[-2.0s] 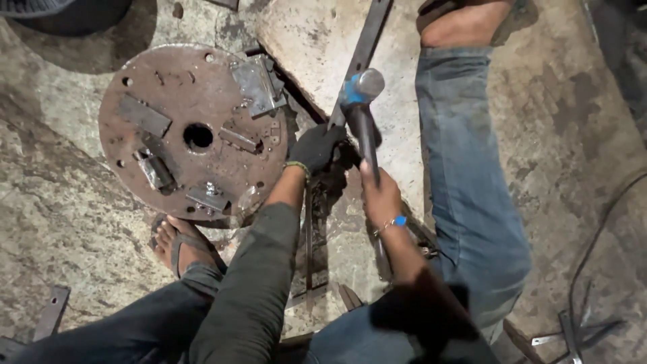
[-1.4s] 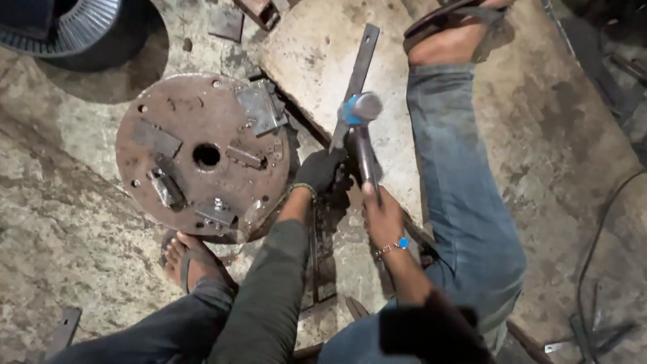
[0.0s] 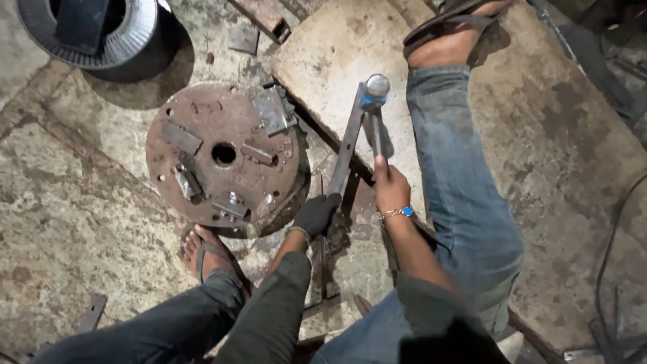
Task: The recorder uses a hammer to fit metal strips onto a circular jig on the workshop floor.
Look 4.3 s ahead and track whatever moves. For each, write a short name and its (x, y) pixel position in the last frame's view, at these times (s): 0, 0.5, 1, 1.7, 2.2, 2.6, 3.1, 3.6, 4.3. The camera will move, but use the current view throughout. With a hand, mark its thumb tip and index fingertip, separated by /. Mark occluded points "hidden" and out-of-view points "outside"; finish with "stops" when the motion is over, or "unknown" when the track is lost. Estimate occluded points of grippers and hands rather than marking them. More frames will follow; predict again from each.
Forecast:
blue-headed hammer: (378, 126) (383, 139) (389, 129) (383, 139) (385, 142) (383, 123) (366, 109) (365, 121) (368, 124)
flat slotted metal strip: (348, 144) (344, 122) (364, 135) (338, 128) (343, 120) (339, 126) (338, 133) (341, 146) (342, 142)
left hand: (335, 195)/(332, 211) (317, 158)/(333, 181) (347, 151)/(352, 171) (328, 160)/(339, 184) (338, 156)/(345, 170) (334, 163)/(332, 173) (334, 171)/(334, 180) (339, 191)/(341, 186) (331, 181)/(341, 190)
right hand: (377, 158)/(377, 176) (375, 170)/(392, 176) (367, 163)/(369, 131) (371, 153)/(383, 144) (371, 173)/(388, 164) (378, 153)/(379, 163) (368, 135)/(374, 150) (368, 141)/(373, 152) (376, 145)/(375, 165)

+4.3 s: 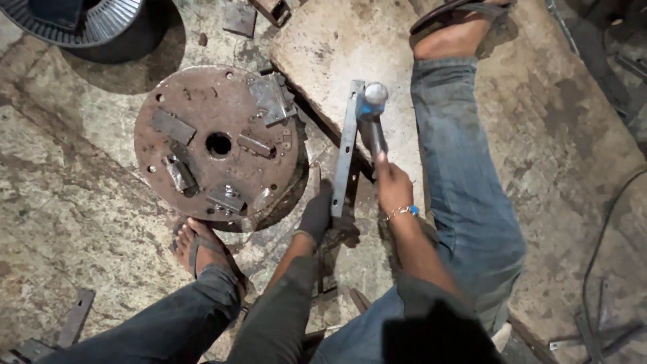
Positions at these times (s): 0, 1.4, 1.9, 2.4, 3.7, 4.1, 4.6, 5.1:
blue-headed hammer: (375, 131) (396, 135) (383, 135) (388, 130) (389, 143) stops
flat slotted metal strip: (347, 148) (363, 113) (356, 118) (343, 141) (363, 182) (363, 177) (352, 179) (352, 181)
long thin rusty bar: (320, 253) (320, 253) (320, 253) (320, 253) (313, 216) (326, 196) (336, 185) (339, 180)
left hand: (334, 189)/(343, 198) (354, 161)/(350, 179) (349, 167)/(342, 182) (337, 193)/(335, 199) (325, 232)/(309, 225) (330, 181)/(323, 172) (330, 164)/(334, 153) (331, 164)/(335, 153)
right hand: (383, 155)/(380, 174) (393, 165)/(379, 181) (386, 162)/(376, 182) (381, 154)/(387, 167) (359, 196)/(362, 191) (362, 185)/(363, 185) (352, 187)/(351, 193) (351, 188)/(350, 191)

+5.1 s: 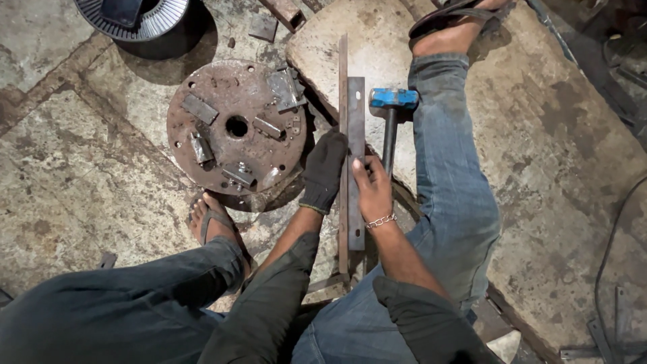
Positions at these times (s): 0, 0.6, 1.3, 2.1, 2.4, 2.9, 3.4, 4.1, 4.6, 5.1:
long thin rusty bar: (344, 155) (345, 148) (338, 143) (343, 144) stops
left hand: (338, 141)/(342, 134) (339, 138)/(341, 130) (332, 133)/(334, 123) stops
right hand: (355, 163)/(355, 168) (356, 162)/(355, 166) (374, 158)/(368, 144) (354, 164)/(365, 140) (354, 163)/(365, 141) (354, 163)/(364, 141) (352, 165)/(358, 146) (358, 163)/(372, 138) (351, 165)/(364, 140) (354, 163)/(366, 138)

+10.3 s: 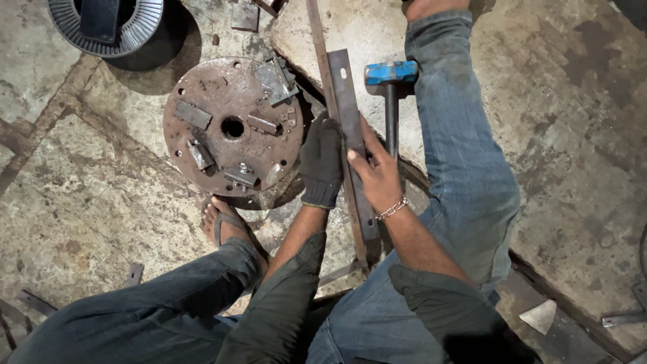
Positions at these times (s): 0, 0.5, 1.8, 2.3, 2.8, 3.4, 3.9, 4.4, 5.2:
blue-headed hammer: (391, 103) (391, 103) (388, 103) (401, 103) (322, 126) (292, 141) (294, 127) (283, 149) (281, 153)
flat slotted metal strip: (354, 144) (349, 156) (271, 160) (263, 151) (268, 149) (261, 152) (256, 146) (259, 153) (258, 164)
long thin rusty bar: (337, 125) (328, 166) (279, 235) stops
left hand: (329, 129)/(329, 115) (324, 139)/(318, 130) (258, 188)/(253, 181) (239, 185)/(240, 180) (258, 178)/(253, 176) (242, 183)/(245, 182) (237, 186)/(241, 183) (252, 179)/(249, 177) (243, 186)/(244, 185)
right hand: (351, 155)/(362, 119) (343, 157)/(351, 124) (359, 133)/(378, 122) (394, 136)/(414, 126) (328, 163)/(341, 167) (301, 176)/(314, 172) (303, 170)/(313, 164) (298, 182)/(313, 181) (301, 175)/(316, 178)

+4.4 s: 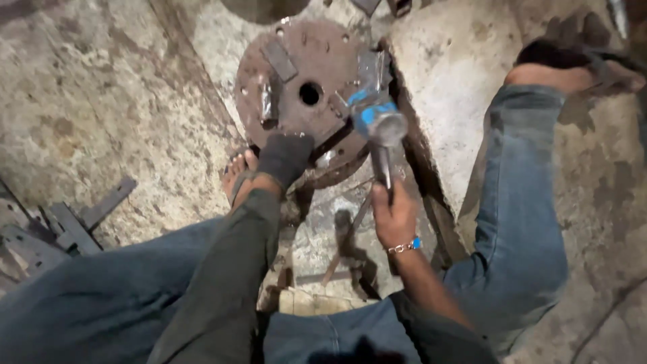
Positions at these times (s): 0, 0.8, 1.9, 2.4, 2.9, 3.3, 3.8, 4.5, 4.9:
blue-headed hammer: (379, 150) (360, 148) (398, 151) (390, 141) (382, 130) (393, 158) (406, 170) (395, 159) (381, 164)
flat slotted metal strip: (329, 134) (321, 144) hidden hidden hidden (334, 151) (343, 150) (332, 154) (329, 157)
left hand: (310, 155)/(306, 152) (297, 157)/(296, 157) (208, 150)/(200, 145) outside (64, 237)/(58, 234) (302, 170)/(299, 167) (321, 169)/(316, 165) (308, 178)/(303, 174) (293, 175)/(292, 169)
right hand: (374, 186)/(378, 189) (366, 177)/(370, 184) (401, 193)/(405, 195) unknown

